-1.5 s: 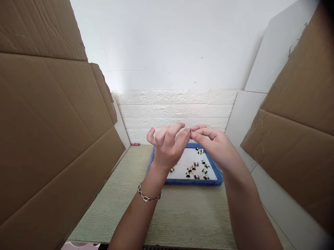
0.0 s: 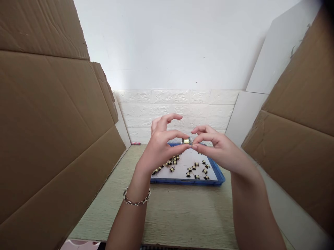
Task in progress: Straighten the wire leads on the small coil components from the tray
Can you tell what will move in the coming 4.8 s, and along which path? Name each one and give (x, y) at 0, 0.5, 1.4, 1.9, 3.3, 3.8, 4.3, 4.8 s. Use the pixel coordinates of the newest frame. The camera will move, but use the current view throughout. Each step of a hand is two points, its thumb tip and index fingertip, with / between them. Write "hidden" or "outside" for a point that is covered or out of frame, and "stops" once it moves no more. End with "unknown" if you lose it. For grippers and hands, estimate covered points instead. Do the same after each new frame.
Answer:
small yellow and black coil with wire leads: (186, 141) (190, 144) (197, 157) (194, 144) (197, 142) (196, 142) (193, 137) (194, 137)
left hand: (189, 144)/(187, 141) (192, 148)/(191, 144) (203, 166)/(202, 157) (196, 144)/(200, 148) (195, 140)/(199, 141) (194, 139)/(198, 140) (189, 132)/(193, 135) (191, 133)/(194, 136)
right hand: (192, 145)/(193, 151) (194, 144)/(195, 151) (208, 156)/(209, 163) (209, 142)/(210, 147) (206, 136)/(204, 140) (205, 135)/(203, 140) (204, 133)/(202, 137) (204, 140)/(199, 138)

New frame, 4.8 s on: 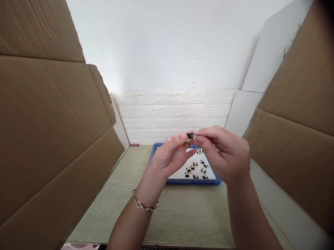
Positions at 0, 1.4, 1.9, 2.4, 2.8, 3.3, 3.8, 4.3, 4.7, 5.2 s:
right hand: (200, 140)/(194, 139) (197, 141)/(192, 139) (197, 141)/(191, 138) (196, 141)/(193, 139) (199, 141)/(196, 134) (209, 135)/(203, 131) (196, 135)/(190, 133) (194, 135)/(189, 133) stops

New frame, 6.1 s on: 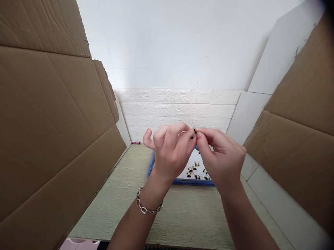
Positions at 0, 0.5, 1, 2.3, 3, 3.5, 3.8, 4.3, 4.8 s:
right hand: (201, 134)/(195, 134) (200, 136)/(195, 135) (201, 139)/(198, 130) (202, 137)/(197, 133) (203, 135)/(197, 135) (202, 135)/(197, 134) (200, 134)/(195, 131) (203, 134)/(202, 125) (203, 130)/(199, 130)

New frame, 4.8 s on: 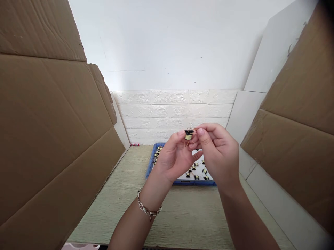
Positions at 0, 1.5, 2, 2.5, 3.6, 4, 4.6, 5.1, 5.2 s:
small yellow and black coil with wire leads: (189, 135) (192, 141) (189, 134) (193, 137) stops
left hand: (185, 130)/(190, 137) (189, 136)/(200, 141) (186, 130)/(193, 134) (193, 136)/(197, 135) (197, 140)/(199, 137) stops
right hand: (198, 130)/(194, 130) (202, 133)/(198, 138) (202, 129)/(201, 125) (200, 141)/(195, 136) stops

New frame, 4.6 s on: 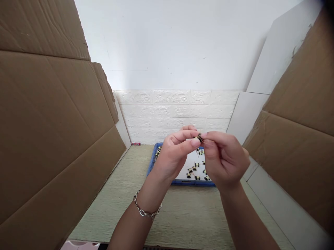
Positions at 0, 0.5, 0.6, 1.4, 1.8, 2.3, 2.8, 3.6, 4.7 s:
small yellow and black coil with wire leads: (200, 139) (199, 138) (199, 138) (194, 133) (196, 134) (197, 134) (197, 134) (197, 134) (192, 137)
left hand: (202, 140)/(203, 137) (200, 140)/(202, 137) (201, 139)/(202, 137) (195, 132)/(200, 133) (197, 134)/(201, 134) (197, 135)/(202, 135) (197, 135)/(202, 135) (196, 133)/(203, 134) (189, 131)/(194, 135)
right hand: (204, 142)/(202, 138) (204, 142)/(201, 138) (204, 142)/(201, 137) (200, 137)/(196, 133) (201, 137)/(196, 135) (201, 137)/(196, 135) (201, 137)/(197, 134) (202, 138)/(198, 134) (203, 131)/(198, 134)

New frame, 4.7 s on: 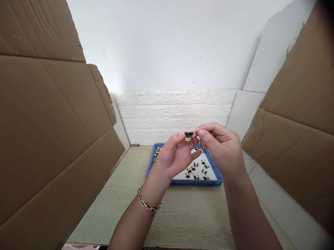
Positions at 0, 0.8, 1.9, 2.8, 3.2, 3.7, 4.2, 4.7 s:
small yellow and black coil with wire leads: (188, 137) (189, 137) (183, 130) (181, 130) (180, 130) (181, 130) (182, 130) (184, 132)
left hand: (185, 132)/(190, 135) (186, 132)/(189, 137) (188, 134)/(185, 126) (183, 132)/(182, 128) (182, 132)/(182, 127) (183, 132)/(183, 127) stops
right hand: (199, 131)/(194, 134) (203, 131)/(199, 135) (206, 120)/(199, 120) (191, 126)/(188, 130) (191, 125)/(186, 124) (190, 127)/(188, 127) (189, 127)/(187, 129) (190, 128)/(190, 131)

